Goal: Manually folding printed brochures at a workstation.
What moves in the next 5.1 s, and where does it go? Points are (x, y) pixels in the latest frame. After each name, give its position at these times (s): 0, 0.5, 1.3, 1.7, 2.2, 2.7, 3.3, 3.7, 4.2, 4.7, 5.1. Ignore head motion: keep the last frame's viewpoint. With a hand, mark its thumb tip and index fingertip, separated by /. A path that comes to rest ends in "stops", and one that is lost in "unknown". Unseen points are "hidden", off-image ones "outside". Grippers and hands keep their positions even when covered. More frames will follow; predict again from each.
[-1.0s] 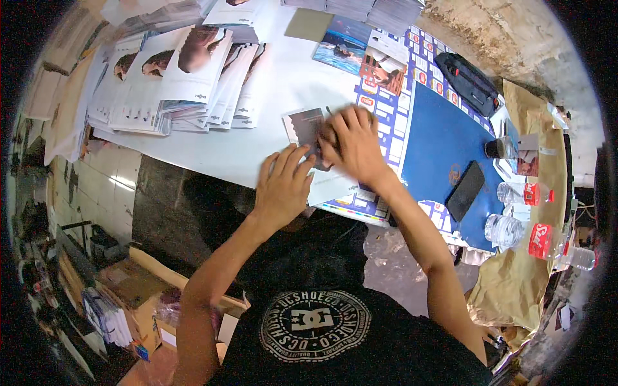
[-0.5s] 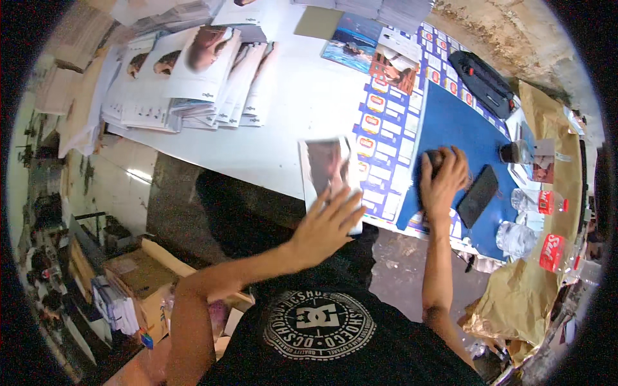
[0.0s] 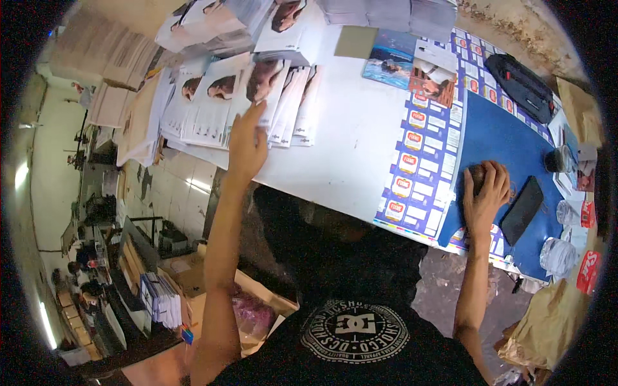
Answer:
brochure with blue inner panel and portrait cover: (409, 66) (409, 66) (347, 197) (385, 173) (372, 164) (371, 165) (379, 165) (375, 163) (375, 168) (376, 168) (373, 175)
brown pressing block: (486, 177) (488, 177) (488, 177) (488, 177) (488, 177) (488, 177) (488, 177) (403, 188) (390, 128) (442, 187) (389, 93)
left hand: (258, 129)/(262, 101) (396, 100)/(385, 68) (310, 207)/(302, 190) (336, 189)/(327, 167) (342, 183)/(341, 165) (352, 182)/(346, 160) (367, 190)/(373, 169) (369, 191)/(372, 171) (369, 190)/(372, 171) (409, 228)/(406, 192) (401, 237)/(399, 207)
right hand: (470, 170)/(485, 159) (461, 189)/(471, 178) (405, 205)/(426, 158) (429, 172)/(416, 169) (378, 189)/(382, 158) (378, 189)/(381, 157) (466, 167)/(491, 150) (389, 190)/(403, 171) (371, 136)/(381, 121) (415, 191)/(428, 176) (367, 104)/(375, 89)

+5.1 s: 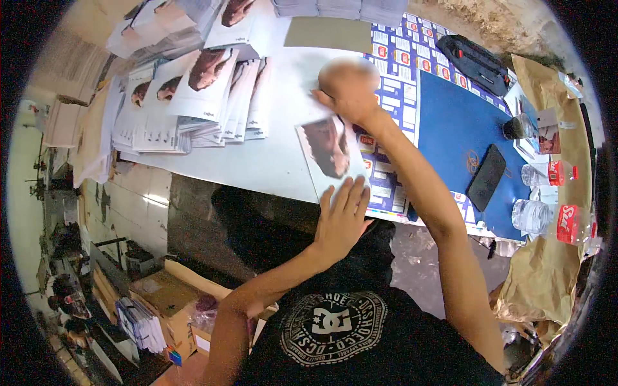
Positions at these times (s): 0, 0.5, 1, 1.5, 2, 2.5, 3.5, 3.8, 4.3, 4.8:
brochure with blue inner panel and portrait cover: (333, 162) (178, 79) (196, 93) hidden hidden hidden hidden hidden hidden hidden
brown pressing block: (345, 79) (444, 140) (450, 140) stops
stack of folded brochures: (227, 102) (227, 102) (227, 102) (220, 98) (274, 154) (301, 131) (319, 127) (327, 117) (324, 136) (335, 133)
left hand: (370, 221)/(363, 191) (174, 130)/(169, 124) (202, 160)/(185, 137) (211, 244)/(203, 232) (223, 194)/(255, 187) (291, 193)/(280, 153) (317, 136)/(309, 108) (312, 142)/(293, 102) (326, 183)/(286, 115) (334, 186)/(292, 114)
right hand: (322, 92)/(330, 77) (427, 138)/(441, 122) (358, 124)/(363, 104) (226, 80)/(242, 90) (288, 153)/(296, 145) (329, 185)/(327, 130) (323, 131)/(349, 85) (321, 143)/(353, 76) (329, 221)/(364, 99) (386, 31)/(350, 26)

